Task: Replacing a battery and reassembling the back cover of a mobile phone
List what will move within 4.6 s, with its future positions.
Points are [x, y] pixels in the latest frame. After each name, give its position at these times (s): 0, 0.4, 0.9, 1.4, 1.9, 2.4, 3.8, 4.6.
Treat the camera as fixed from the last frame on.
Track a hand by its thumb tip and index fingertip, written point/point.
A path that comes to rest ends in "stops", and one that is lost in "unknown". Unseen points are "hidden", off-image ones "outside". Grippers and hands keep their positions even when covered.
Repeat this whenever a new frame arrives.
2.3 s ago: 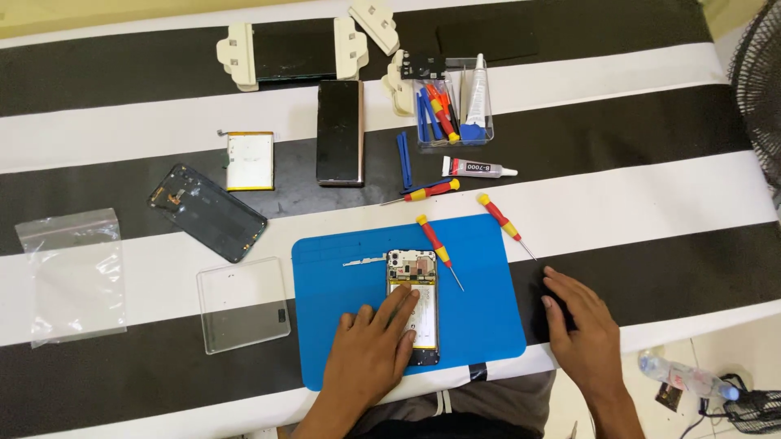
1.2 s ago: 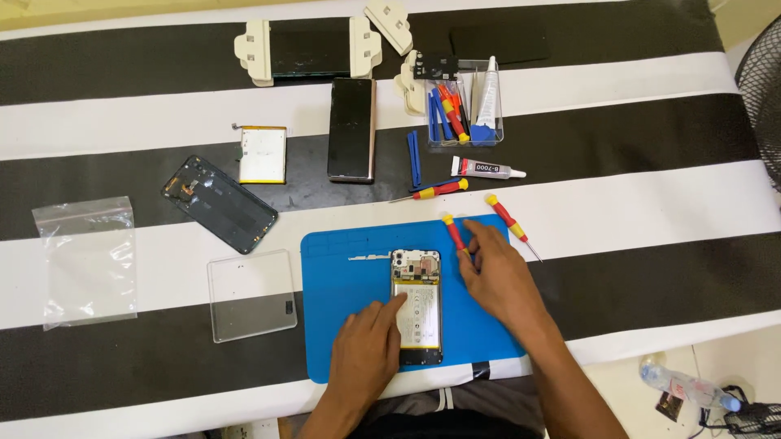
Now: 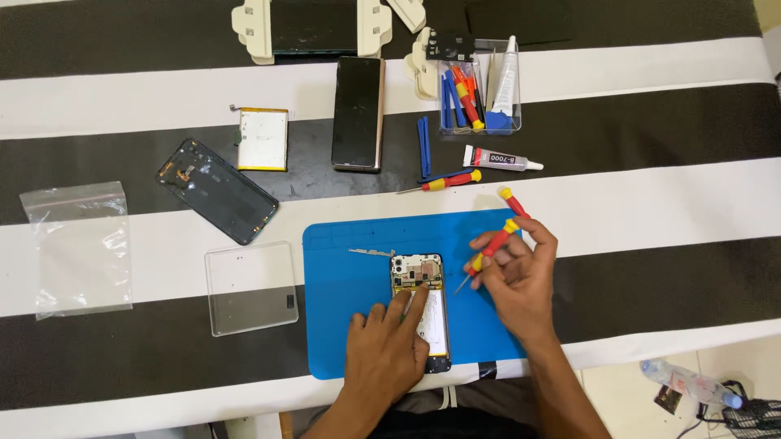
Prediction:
red and yellow screwdriver: [489, 250] [478, 258] [499, 270] [500, 266] [499, 270] [495, 270] [459, 257] [463, 261]
left hand: [418, 336]/[424, 286] [421, 336]/[426, 287] [421, 334]/[426, 285] [412, 335]/[422, 288] [359, 313]/[367, 285] [364, 315]/[370, 287] [401, 339]/[400, 319] [410, 346]/[408, 335]
right hand: [480, 263]/[509, 222] [474, 267]/[492, 218] [494, 274]/[512, 226] [494, 273]/[514, 227] [497, 268]/[532, 217] [492, 272]/[514, 230] [482, 277]/[490, 246] [469, 279]/[477, 268]

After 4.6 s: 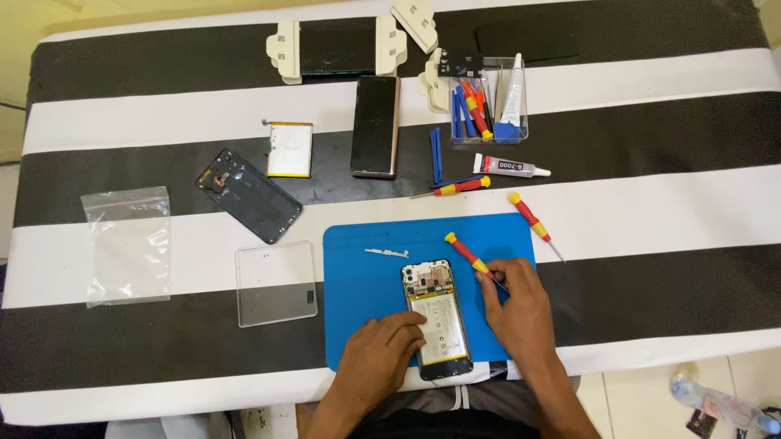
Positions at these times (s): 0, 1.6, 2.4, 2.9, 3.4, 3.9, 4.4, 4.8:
thin silver metal bracket: [387, 252] [387, 252] [390, 254] [412, 276] [435, 299] stops
left hand: [422, 341]/[420, 330] [287, 400]/[299, 366] [378, 257]/[378, 251] [397, 288]/[395, 287] [422, 303]/[418, 296] [418, 313]/[417, 300] [399, 329]/[405, 305] [402, 329]/[411, 306]
right hand: [479, 277]/[487, 267] [490, 311]/[488, 295] [480, 258]/[483, 252] [483, 279]/[487, 260] [454, 298]/[452, 286] [456, 300]/[454, 287] [455, 301]/[453, 286] [446, 305]/[445, 289]

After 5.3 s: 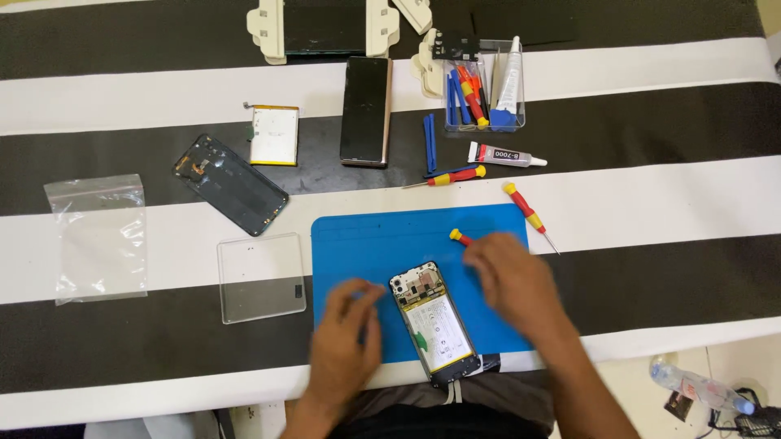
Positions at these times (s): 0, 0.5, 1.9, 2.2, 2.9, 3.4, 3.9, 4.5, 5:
red and yellow screwdriver: [467, 241] [467, 241] [467, 241] [467, 241] [467, 241] [498, 246] [513, 236] stops
thin silver metal bracket: [444, 259] [462, 221] [455, 220] stops
phone back cover, blue outside and black inside: [231, 184] [232, 182] [491, 307] [495, 311] [505, 297] [490, 274] [492, 282] [504, 267] [503, 270]
left hand: [368, 309]/[378, 287] [277, 220]/[269, 214] [442, 291]/[442, 267] [439, 285]/[448, 266] [436, 305]/[442, 286] [435, 294]/[437, 279] [430, 291]/[434, 279] [427, 268]/[436, 254] [444, 253]/[444, 249]
right hand: [468, 263]/[464, 257] [483, 228]/[484, 217] [502, 313]/[498, 280] [506, 315]/[498, 287] [515, 307]/[509, 268] [499, 303]/[492, 273] [463, 302]/[451, 284] [476, 288]/[478, 265] [492, 295]/[507, 249]

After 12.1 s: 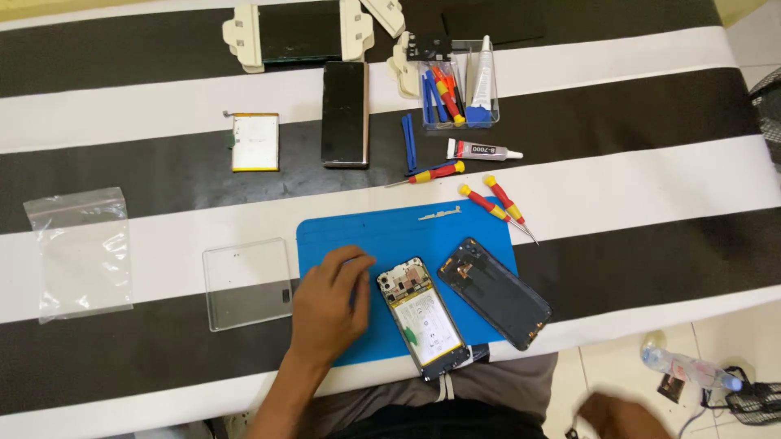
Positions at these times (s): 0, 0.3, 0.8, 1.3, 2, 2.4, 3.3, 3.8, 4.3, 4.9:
phone back cover, blue outside and black inside: [494, 293] [491, 294] [483, 292] [480, 291] [488, 286] [485, 283] [486, 286] [481, 284] stops
left hand: [366, 271]/[372, 258] [412, 276]/[417, 262] [406, 278]/[410, 259] [406, 279]/[411, 259] [407, 281]/[412, 263] [408, 282]/[413, 262] [404, 337]/[409, 264] [407, 302]/[413, 270] [404, 290]/[414, 275] [399, 285]/[406, 275]

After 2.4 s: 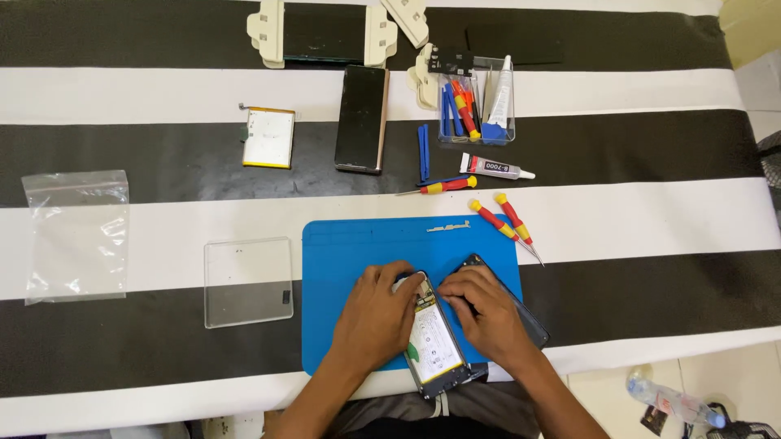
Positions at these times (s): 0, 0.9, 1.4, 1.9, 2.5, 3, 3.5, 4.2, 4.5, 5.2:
left hand: [415, 296]/[422, 277] [405, 353]/[417, 278] [412, 317]/[421, 285] [410, 304]/[422, 290] [406, 299]/[414, 289] stops
right hand: [446, 301]/[440, 291] [442, 297]/[439, 289] [428, 296]/[428, 285] [433, 291]/[430, 291] [433, 292]/[424, 295] [436, 288]/[422, 289] [429, 295]/[419, 290] [430, 301]/[422, 289] [429, 296]/[424, 286] [431, 288]/[424, 290]

